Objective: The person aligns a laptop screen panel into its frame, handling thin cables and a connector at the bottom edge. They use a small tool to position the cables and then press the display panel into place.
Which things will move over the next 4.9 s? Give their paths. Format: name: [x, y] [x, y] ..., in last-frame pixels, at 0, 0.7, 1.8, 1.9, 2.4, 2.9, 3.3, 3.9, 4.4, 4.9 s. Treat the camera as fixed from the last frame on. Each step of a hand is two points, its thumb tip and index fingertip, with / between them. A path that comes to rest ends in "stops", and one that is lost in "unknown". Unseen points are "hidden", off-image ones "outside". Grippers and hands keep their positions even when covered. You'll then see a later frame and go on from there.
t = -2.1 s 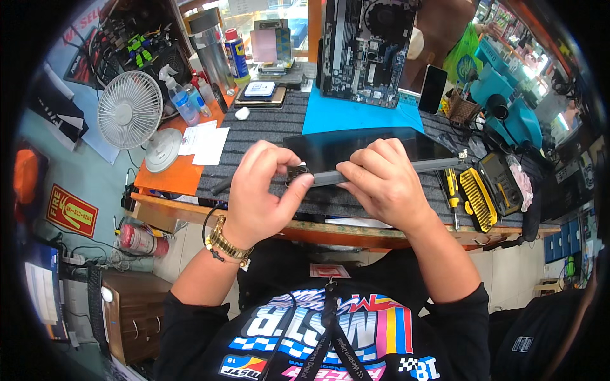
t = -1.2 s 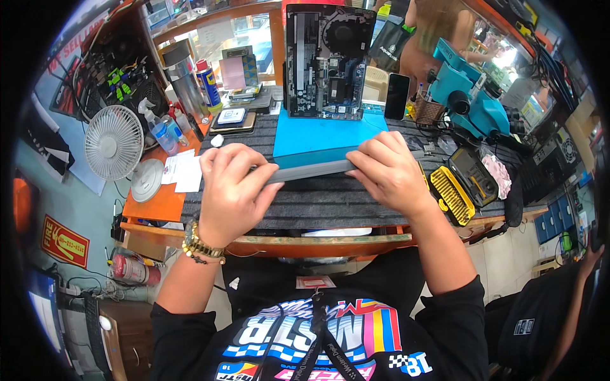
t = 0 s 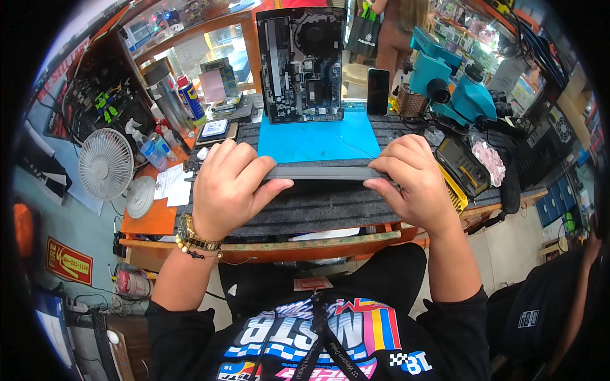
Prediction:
black laptop screen panel: [316, 173] [314, 175] [319, 183] [308, 181] [302, 188] [293, 193] [299, 188] [307, 191] [317, 183] [317, 184]
left hand: [289, 186]/[265, 167] [288, 186]/[255, 172] [354, 197]/[356, 178] [329, 198]/[321, 178] [285, 203]/[253, 186] [267, 210]/[238, 193] [248, 221]/[234, 201] [266, 248]/[268, 235] [278, 238]/[275, 227] [280, 238]/[276, 224]
right hand: [367, 186]/[375, 171] [377, 186]/[388, 168] [380, 195]/[390, 177] [390, 197]/[401, 178] [395, 203]/[403, 183] [396, 203]/[401, 184] [401, 200]/[406, 180] [391, 230]/[392, 217] [387, 214]/[389, 204] [374, 217]/[373, 204]

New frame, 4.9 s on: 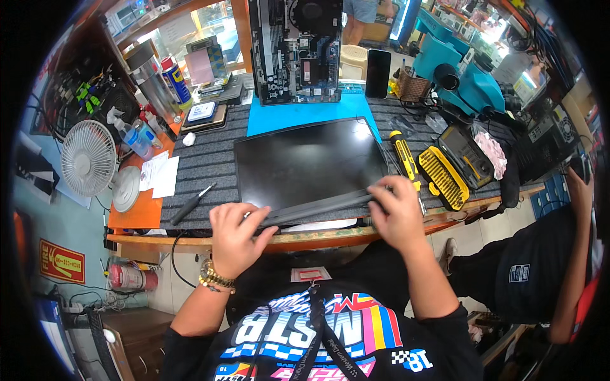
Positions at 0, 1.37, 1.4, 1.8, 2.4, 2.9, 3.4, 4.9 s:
black-handled precision screwdriver: [193, 203] [193, 203] [193, 203] [193, 203] [193, 203] [193, 203] [193, 203] [212, 236]
left hand: [272, 229]/[267, 215] [243, 221]/[237, 227] [242, 221]/[237, 227] [244, 227]/[237, 225] [240, 222]/[234, 219] [236, 217]/[232, 211] [237, 216]/[232, 211] [216, 240]/[214, 232]
right hand: [372, 206]/[371, 191] [299, 232]/[293, 219] [299, 232]/[293, 219] [299, 231]/[290, 217] [402, 195]/[398, 181] [396, 199]/[400, 199] [396, 196]/[398, 193] [271, 225]/[256, 222]

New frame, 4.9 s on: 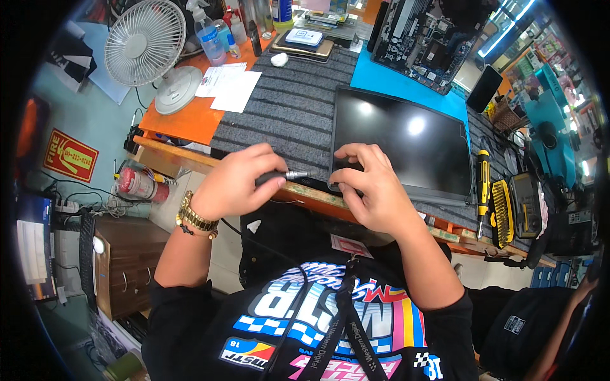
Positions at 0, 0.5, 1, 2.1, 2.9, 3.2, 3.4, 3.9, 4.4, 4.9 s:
black laptop screen panel: [408, 148] [405, 148] [404, 148] [408, 158] [414, 163] [417, 158] stops
black-handled precision screwdriver: [276, 176] [293, 187] [295, 185] [314, 217] [317, 215] [308, 213] [306, 209] [298, 204] stops
left hand: [279, 182]/[279, 172] [295, 196]/[294, 182] [296, 194]/[296, 181] [312, 223]/[312, 213] [313, 222]/[311, 223] [305, 210]/[303, 226] [298, 210]/[293, 221] [289, 209]/[285, 214] stops
right hand: [349, 189]/[335, 179] [350, 190]/[347, 180] [349, 190]/[343, 183] [362, 218]/[360, 210] [362, 220]/[361, 212] [347, 216]/[350, 209] [341, 215]/[345, 209] [336, 212]/[341, 208] [337, 211]/[340, 208] [340, 208]/[343, 208]

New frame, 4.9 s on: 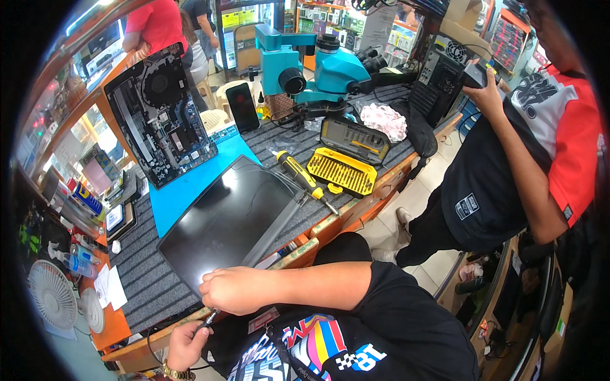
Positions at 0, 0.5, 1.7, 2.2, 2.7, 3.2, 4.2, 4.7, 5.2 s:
black laptop screen panel: [229, 223] [228, 222] [225, 228] [221, 230] [220, 232] [220, 234] [218, 235] stops
black-handled precision screwdriver: [206, 324] [206, 324] [212, 321] [213, 323] [214, 323] [199, 329] [180, 321] [174, 317] [192, 326]
left hand: [206, 329]/[210, 335] [206, 330]/[209, 334] [218, 329]/[214, 324] [221, 330]/[212, 321] [221, 329]/[208, 322] [205, 335]/[198, 330] [185, 323]/[180, 322] [180, 319]/[172, 317] [198, 330]/[190, 324]
right hand: [218, 309]/[222, 307] [222, 309]/[221, 306] [229, 304]/[226, 301] [231, 301]/[227, 303] [228, 302]/[227, 303] [229, 302]/[226, 300] [231, 306]/[228, 306] [228, 302]/[222, 298] [230, 294]/[219, 293]

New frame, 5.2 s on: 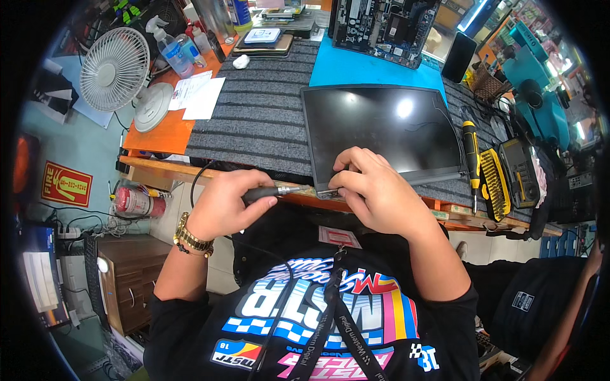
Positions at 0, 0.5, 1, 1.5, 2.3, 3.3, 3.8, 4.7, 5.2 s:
black-handled precision screwdriver: [270, 192] [284, 201] [290, 200] stops
left hand: [273, 202]/[268, 189] [287, 211]/[282, 196] [293, 210]/[287, 193] [295, 212]/[288, 196] [296, 213]/[287, 197] [296, 209]/[289, 202] [297, 212]/[287, 198] [295, 213]/[282, 199] [294, 211]/[286, 202]
right hand: [346, 194]/[337, 186] [346, 197]/[327, 183] [340, 199]/[335, 188] [341, 198]/[337, 193] [335, 200]/[339, 196] stops

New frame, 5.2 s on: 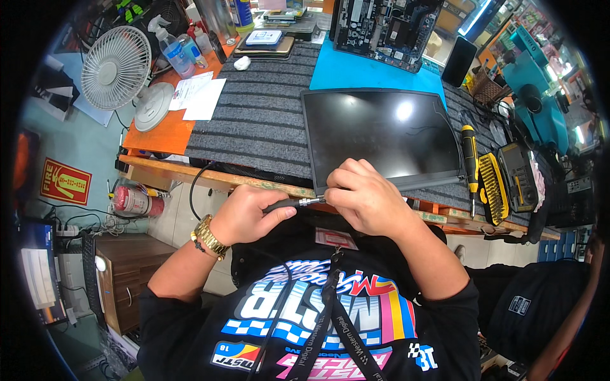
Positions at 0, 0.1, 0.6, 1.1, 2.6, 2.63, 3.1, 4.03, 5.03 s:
black-handled precision screwdriver: [291, 203] [291, 202] [291, 203] [254, 197] [285, 199] [283, 199] [294, 204] [293, 207] [259, 138]
left hand: [292, 213]/[285, 204] [292, 213]/[285, 204] [289, 217]/[282, 199] [258, 207]/[250, 197] [297, 211]/[292, 201] [295, 211]/[290, 199] [300, 218]/[298, 198] [294, 220]/[295, 213] [268, 150]/[257, 141]
right hand: [335, 206]/[334, 202] [334, 205]/[335, 202] [333, 206]/[336, 199] [332, 203]/[334, 198] [327, 209]/[327, 199] [332, 206]/[332, 196] [342, 202]/[343, 195] [345, 205]/[344, 201] [342, 198]/[336, 181]

